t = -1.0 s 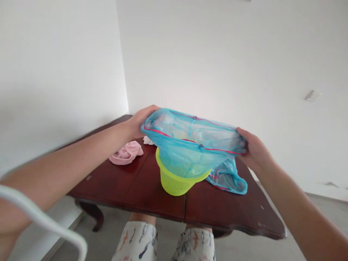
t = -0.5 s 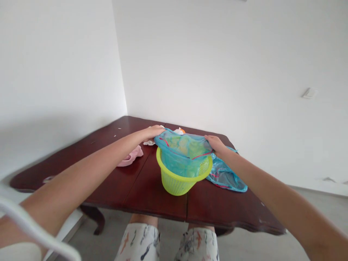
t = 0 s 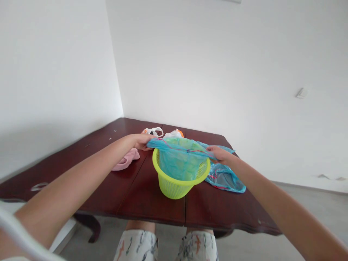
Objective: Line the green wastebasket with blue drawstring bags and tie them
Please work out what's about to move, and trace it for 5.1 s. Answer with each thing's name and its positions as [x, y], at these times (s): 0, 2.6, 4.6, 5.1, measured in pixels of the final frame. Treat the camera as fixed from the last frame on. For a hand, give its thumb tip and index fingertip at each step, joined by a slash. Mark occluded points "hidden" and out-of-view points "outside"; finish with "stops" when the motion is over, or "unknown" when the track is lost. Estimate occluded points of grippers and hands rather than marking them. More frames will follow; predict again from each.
blue drawstring bag: [182, 157] [181, 178] [179, 163] [179, 163]
left hand: [164, 144]/[161, 143] [189, 163]/[182, 163] unknown
right hand: [201, 153]/[206, 155] [178, 163]/[181, 162] unknown

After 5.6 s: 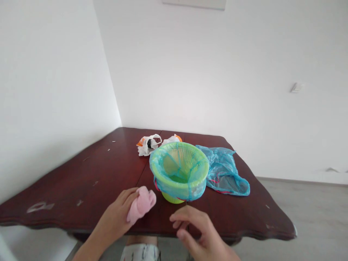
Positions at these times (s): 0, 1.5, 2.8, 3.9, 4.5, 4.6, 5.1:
blue drawstring bag: [179, 171] [179, 172] [179, 173] [179, 173] [181, 170] [181, 170] [184, 165]
green plastic wastebasket: [178, 177] [176, 175] [184, 171] stops
pink cloth: [141, 204] [126, 175] stops
crumpled white, orange and black plastic bag: [149, 145] [149, 145] [151, 143] [182, 164] stops
left hand: [133, 212]/[143, 195] [171, 192]/[161, 181] [153, 143]/[151, 141] [171, 199]/[172, 187] [162, 183]/[169, 184] [162, 185]/[169, 186] [163, 164]/[163, 164]
right hand: [182, 233]/[175, 215] [171, 147]/[173, 153] [221, 193]/[224, 182] [213, 206]/[214, 195] [200, 189]/[193, 185] [201, 189]/[194, 186] [209, 168]/[206, 170]

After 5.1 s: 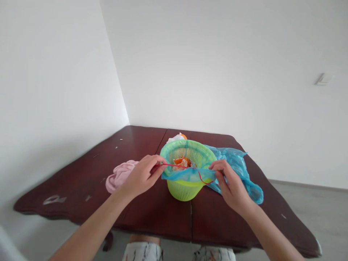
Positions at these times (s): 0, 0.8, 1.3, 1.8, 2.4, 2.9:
blue drawstring bag: [188, 167] [190, 171] [185, 174] [184, 168] stops
left hand: [165, 165]/[165, 165] [171, 179]/[171, 176] [171, 174]/[168, 174] [166, 154]/[166, 158] [156, 158]/[147, 168] [149, 160]/[139, 169]
right hand: [216, 172]/[212, 174] [202, 180]/[209, 157] [197, 177]/[198, 153] [203, 163]/[205, 160] [207, 166]/[205, 143] [212, 134]/[213, 139]

